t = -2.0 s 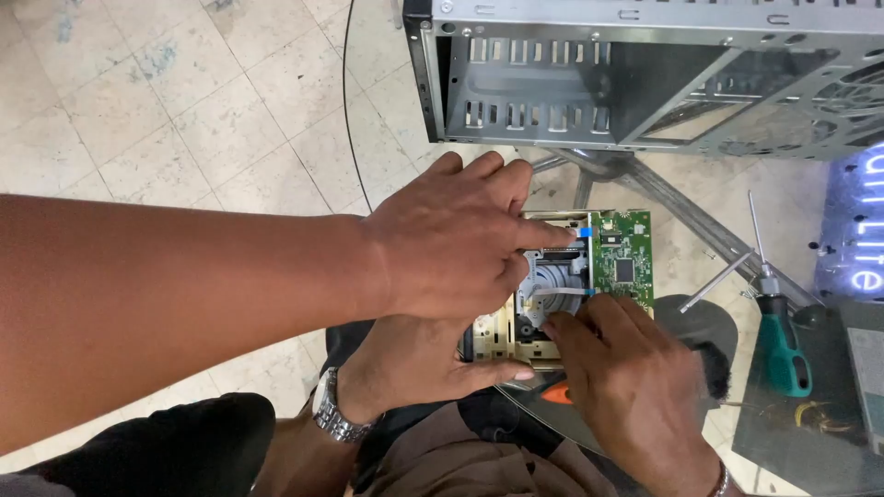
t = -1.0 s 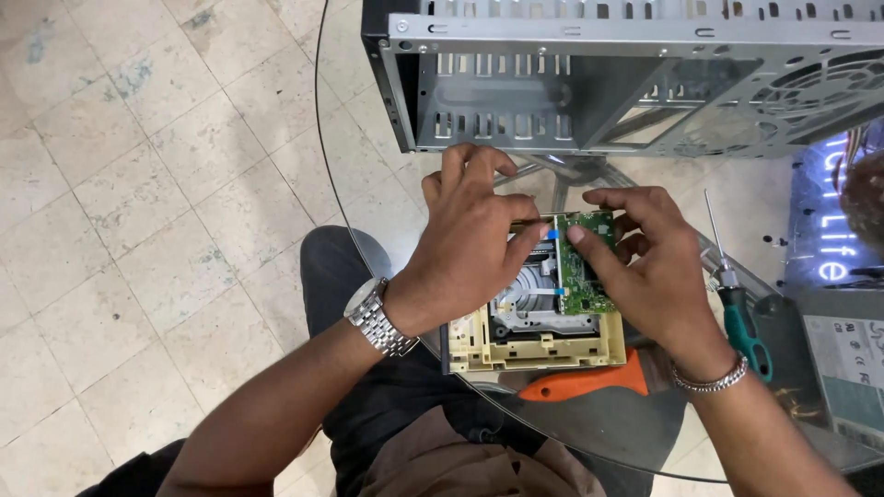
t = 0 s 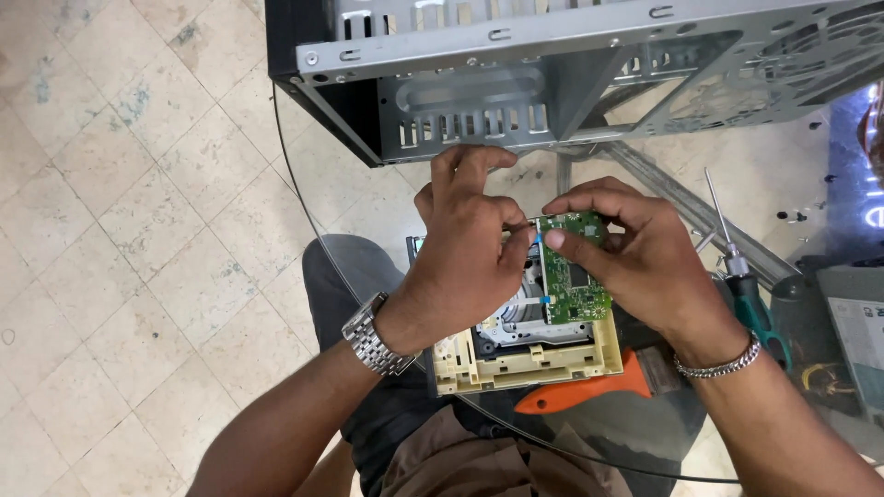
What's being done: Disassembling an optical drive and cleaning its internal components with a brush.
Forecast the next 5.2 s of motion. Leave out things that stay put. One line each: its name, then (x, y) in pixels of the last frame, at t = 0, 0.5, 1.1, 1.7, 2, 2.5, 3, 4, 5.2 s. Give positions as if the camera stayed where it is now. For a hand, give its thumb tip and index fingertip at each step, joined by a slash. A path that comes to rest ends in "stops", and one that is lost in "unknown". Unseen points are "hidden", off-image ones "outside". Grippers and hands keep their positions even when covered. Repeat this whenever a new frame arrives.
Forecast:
green circuit board: (575, 266) (575, 266) (575, 268) (574, 266) (573, 267) (575, 267) (574, 272) (577, 296) (579, 299)
left hand: (528, 231)/(520, 242) (517, 262)/(511, 265) (549, 312)/(527, 302) (547, 301)/(537, 303) (546, 298)/(537, 308) (541, 298)/(529, 307) (575, 366)/(539, 285) (566, 346)/(610, 233) (575, 347)/(601, 234)
right hand: (548, 237)/(544, 214) (551, 237)/(545, 211) (577, 274)/(578, 198) (561, 296)/(570, 198) (562, 297)/(571, 197) (564, 297)/(571, 195) (590, 264)/(598, 244) (608, 273)/(586, 264) (610, 277)/(592, 251)

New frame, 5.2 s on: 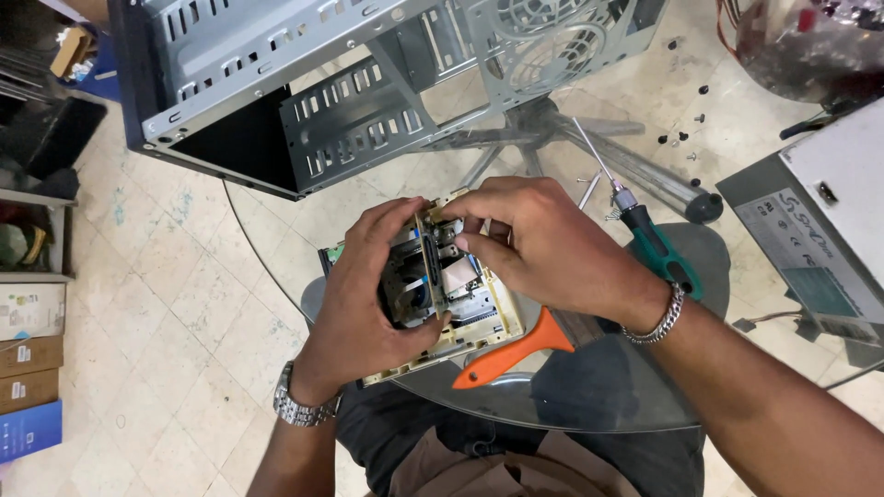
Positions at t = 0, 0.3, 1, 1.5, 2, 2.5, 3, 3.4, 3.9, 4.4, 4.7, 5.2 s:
green circuit board: (430, 265) (431, 264) (461, 253) (437, 262) (436, 264) (432, 249) (432, 256) (426, 249) (439, 250) (443, 259) (436, 254) (436, 256)
orange-handled brush: (539, 337) (539, 337) (539, 337) (534, 348) (608, 269) (486, 229) (469, 197) (472, 182) (495, 196) (517, 144) (533, 143) (500, 220)
left hand: (448, 311)/(421, 202) (449, 308)/(421, 201) (471, 320)/(425, 195) (459, 329)/(410, 194) (456, 334)/(407, 192) (452, 329)/(410, 180) (452, 326)/(403, 177) (452, 318)/(391, 177) (453, 322)/(410, 174) stops
right hand: (457, 239)/(438, 220) (460, 236)/(447, 223) (485, 230)/(470, 219) (568, 371)/(539, 313) (558, 320)/(566, 273) (465, 298)/(454, 276) (440, 265)/(431, 244) (451, 248)/(440, 229) (460, 263)/(451, 238) (464, 205)/(460, 187) (483, 205)/(483, 176) (460, 302)/(485, 301)

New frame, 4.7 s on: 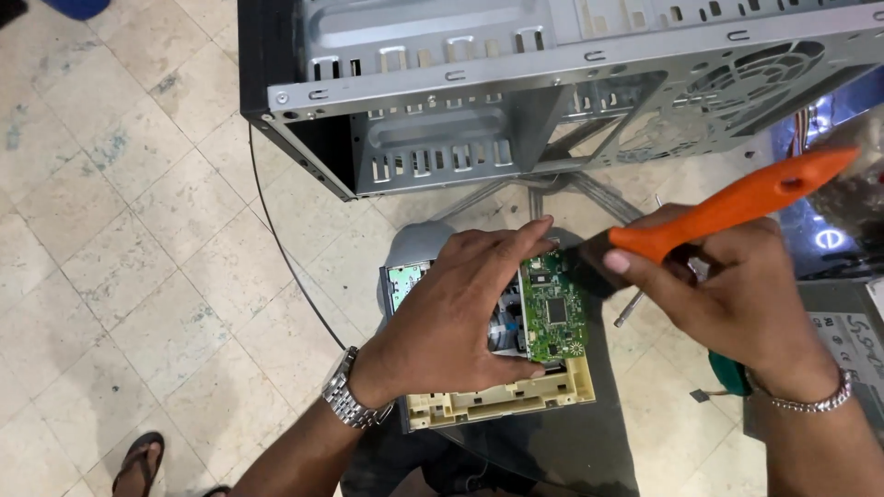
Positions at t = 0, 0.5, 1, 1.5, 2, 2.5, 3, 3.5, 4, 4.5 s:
orange-handled brush: (693, 224) (735, 317) (752, 266) (737, 286) (662, 257) (660, 299) (635, 298) (665, 233) (655, 259) (688, 225)
right hand: (611, 266)/(612, 237) (660, 385)/(659, 381) (649, 301)/(640, 273) (663, 313)/(639, 285) (599, 280)/(584, 261) (600, 337)/(587, 311) (578, 335)/(564, 316) (603, 270)/(604, 250) (594, 286)/(594, 260) (616, 242)/(629, 240)

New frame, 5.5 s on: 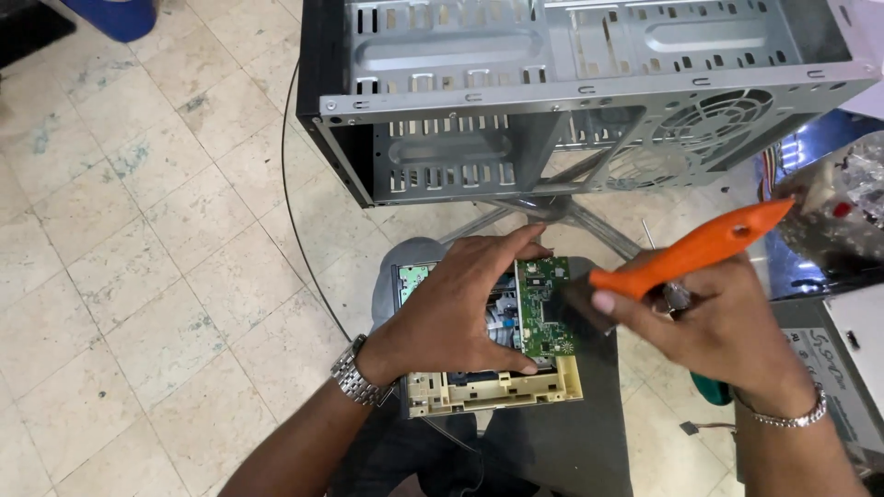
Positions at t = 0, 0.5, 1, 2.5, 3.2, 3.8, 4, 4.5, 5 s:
opened optical drive: (489, 338) (489, 338) (489, 338) (489, 338) (489, 338) (489, 338) (487, 335) (498, 351) (500, 353)
green circuit board: (546, 308) (546, 308) (547, 310) (545, 314) (547, 307) (532, 308) (529, 306) (530, 301) (529, 296)
orange-handled brush: (663, 265) (653, 268) (651, 267) (648, 276) (724, 281) (610, 400) (604, 351) stops
left hand: (541, 376)/(539, 223) (542, 373)/(539, 226) (542, 376)/(541, 227) (541, 384)/(543, 230) (536, 370)/(552, 251) (429, 453)/(433, 255) (426, 449)/(406, 275) (465, 476)/(411, 313) outside/(438, 340)
right hand: (605, 305)/(598, 287) (602, 311)/(604, 303) (589, 309)/(581, 279) (593, 315)/(585, 289) (654, 309)/(645, 296) (630, 428)/(620, 345) (613, 399)/(595, 342) (667, 452)/(665, 414) (565, 409)/(568, 389)

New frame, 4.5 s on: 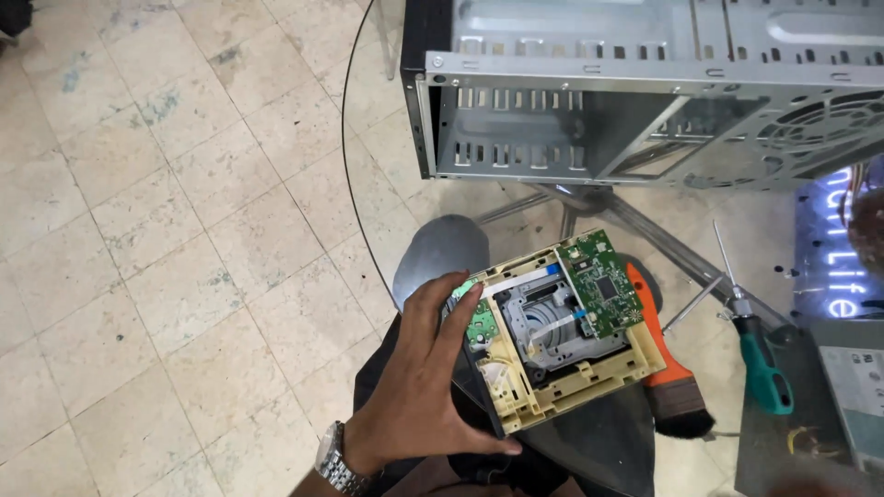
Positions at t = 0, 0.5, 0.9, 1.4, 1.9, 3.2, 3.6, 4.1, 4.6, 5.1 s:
opened optical drive: (555, 331) (558, 333) (558, 328) (558, 328) (558, 328) (555, 325) (618, 345) (609, 356) (685, 325) (690, 339)
green circuit board: (601, 283) (597, 278) (597, 276) (597, 276) (597, 276) (618, 265) (702, 275) (700, 297) (764, 219) (770, 220)
left hand: (523, 451)/(481, 284) (541, 473)/(513, 313) (536, 436)/(530, 311) (542, 426)/(525, 300) (547, 430)/(526, 300) (551, 447)/(501, 294) outside/(585, 408) outside/(565, 388) outside/(851, 464) outside
right hand: (710, 447)/(710, 410) (628, 395)/(633, 375) (557, 391)/(568, 359) (553, 389)/(562, 369) (557, 412)/(556, 385) (601, 403)/(664, 312) (684, 397)/(773, 301) (739, 348)/(729, 282) (756, 267)/(776, 304) (746, 263)/(775, 300)

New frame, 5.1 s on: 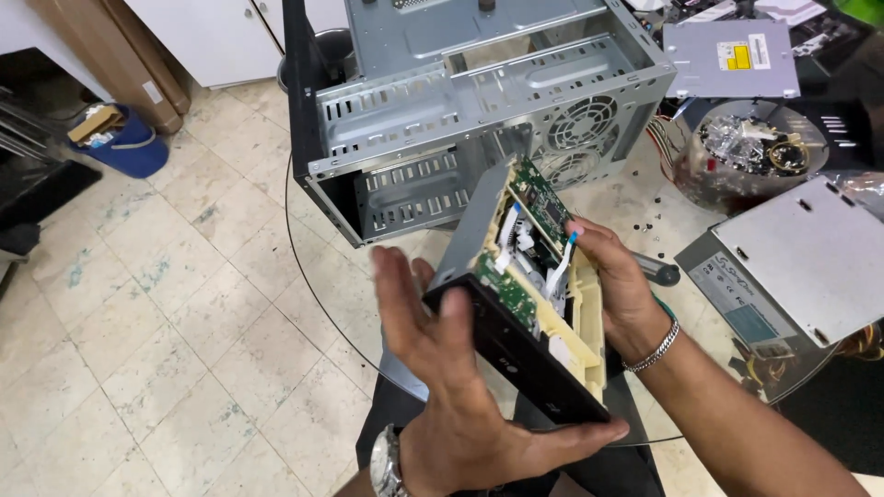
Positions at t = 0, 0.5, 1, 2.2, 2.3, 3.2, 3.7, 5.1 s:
opened optical drive: (525, 290) (553, 304) (537, 295) (547, 319) (550, 312) (757, 199) (810, 226) (845, 231)
green circuit board: (544, 199) (546, 227) (538, 219) (631, 314) (636, 315) (836, 180) (876, 182) (817, 144)
left hand: (622, 427)/(448, 292) (580, 414)/(483, 337) (511, 360)/(428, 292) (474, 243)/(500, 199) (483, 238)/(499, 194) (680, 153)/(670, 134) (778, 48)/(756, 46) outside/(805, 225)
right hand: (566, 232)/(592, 250) (563, 240)/(534, 241) (564, 233)/(556, 248) (622, 371)/(671, 291) (629, 371)/(683, 287) (839, 216)/(833, 149) outside (838, 210)/(834, 187)

